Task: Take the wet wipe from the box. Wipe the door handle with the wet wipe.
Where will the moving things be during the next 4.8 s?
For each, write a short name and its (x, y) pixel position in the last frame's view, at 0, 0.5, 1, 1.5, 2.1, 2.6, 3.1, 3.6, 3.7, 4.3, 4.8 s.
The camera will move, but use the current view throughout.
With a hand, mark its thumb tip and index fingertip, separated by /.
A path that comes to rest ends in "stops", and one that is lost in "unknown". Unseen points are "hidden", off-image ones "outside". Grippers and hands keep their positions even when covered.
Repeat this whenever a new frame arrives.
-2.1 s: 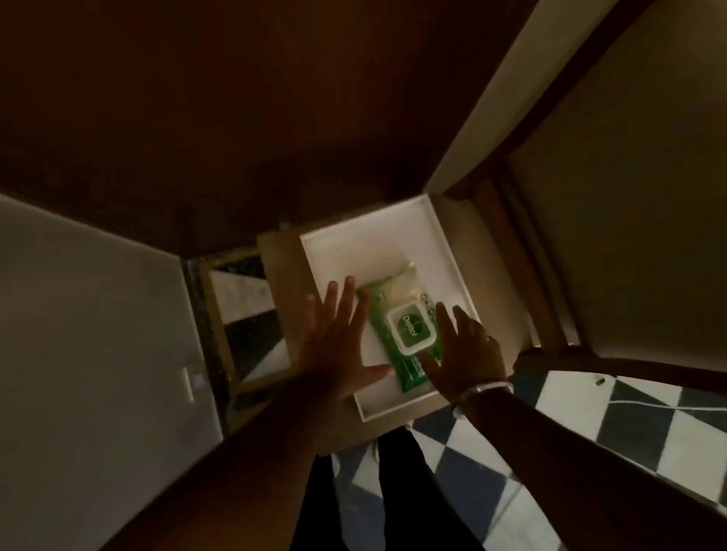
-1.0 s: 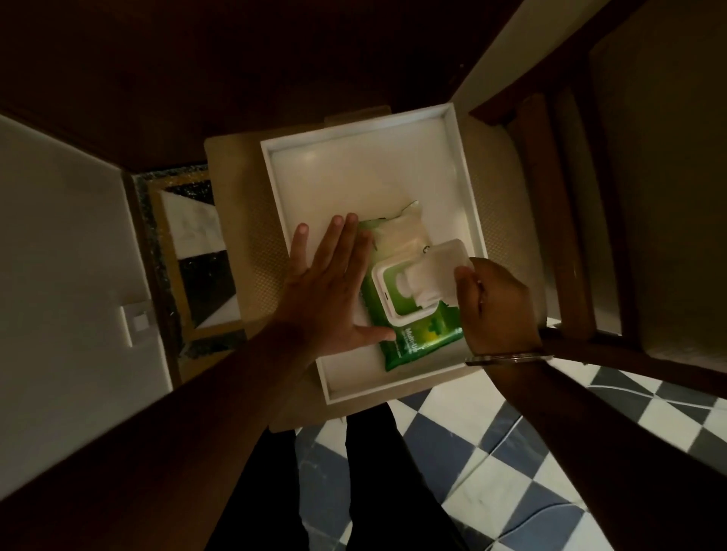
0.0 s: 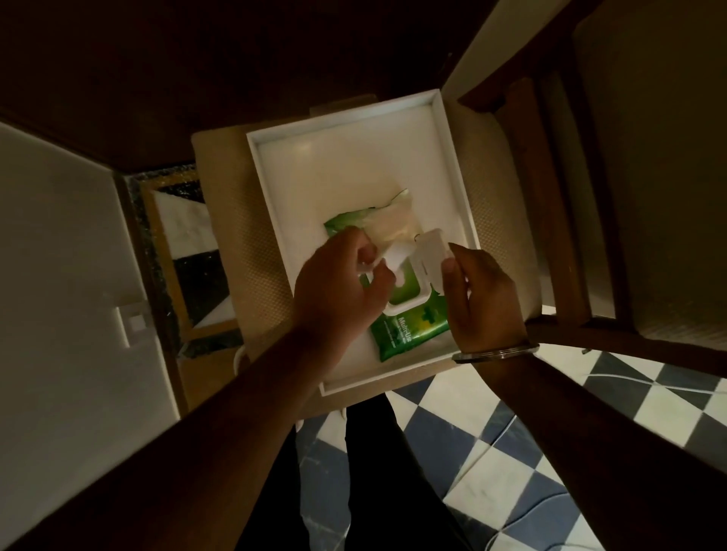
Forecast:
white wet wipe: (392, 256) (329, 235) (114, 96) hidden hidden hidden hidden hidden hidden hidden hidden
green Dettol wipes pack with flip lid: (396, 279) (394, 275) (390, 313) hidden hidden hidden hidden hidden hidden hidden hidden
left hand: (378, 254)/(366, 252) (310, 224)/(310, 213) (19, 34)/outside unknown
right hand: (446, 259)/(440, 249) (369, 323)/(396, 269) (224, 108)/(277, 48) unknown

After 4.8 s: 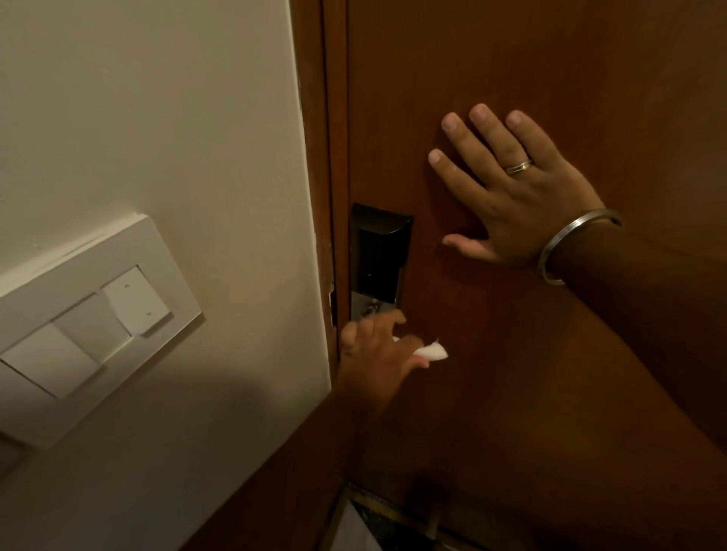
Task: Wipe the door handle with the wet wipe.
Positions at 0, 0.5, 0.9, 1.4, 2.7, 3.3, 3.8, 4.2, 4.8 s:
white wet wipe: (427, 351) (432, 346) (438, 339) (370, 322) (374, 320) (385, 330) (390, 341) (380, 333) (390, 343)
left hand: (409, 367)/(403, 349) (421, 365)/(405, 355) (436, 357)/(419, 349) (371, 325)/(361, 305) (371, 311)/(368, 313) (363, 348)/(385, 321) (371, 356)/(383, 320) (357, 339)/(375, 313) (375, 357)/(381, 342)

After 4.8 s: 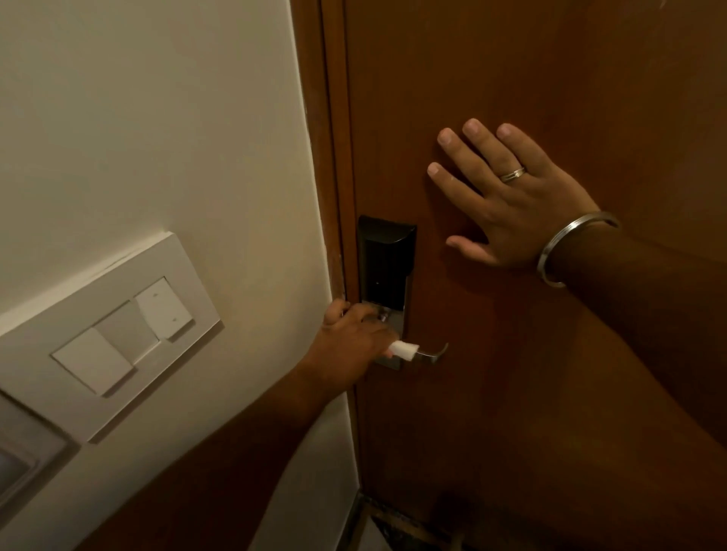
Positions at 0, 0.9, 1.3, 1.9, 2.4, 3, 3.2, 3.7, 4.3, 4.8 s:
white wet wipe: (400, 349) (452, 356) (399, 333) (389, 322) (400, 349) (433, 362) (438, 361) (426, 360) (384, 338) (410, 353)
left hand: (385, 363)/(391, 349) (425, 378)/(433, 346) (387, 343)/(381, 320) (377, 320)/(380, 319) (373, 361)/(381, 334) (409, 371)/(413, 353) (405, 364)/(406, 348) (392, 368)/(401, 349) (363, 334)/(382, 306) (382, 356)/(396, 334)

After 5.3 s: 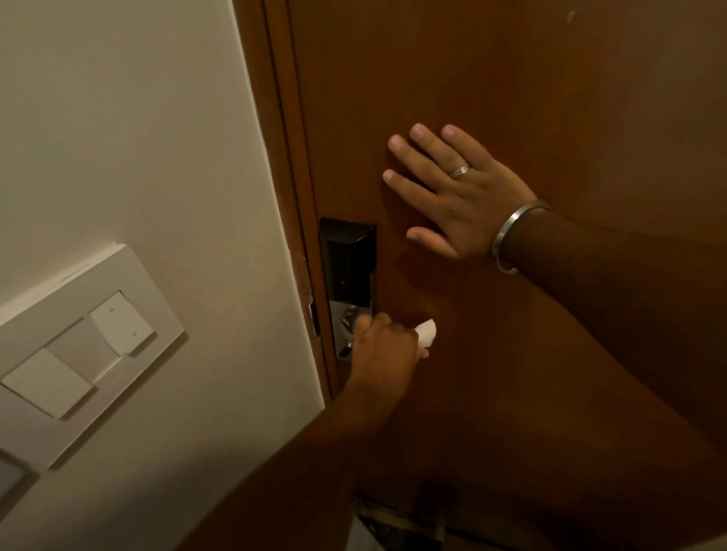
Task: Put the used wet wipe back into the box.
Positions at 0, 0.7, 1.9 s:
white wet wipe: (424, 333) (599, 457) outside
left hand: (427, 352)/(407, 344) (605, 470)/(600, 452) outside
right hand: (408, 222)/(394, 158) (654, 451)/(665, 463) outside

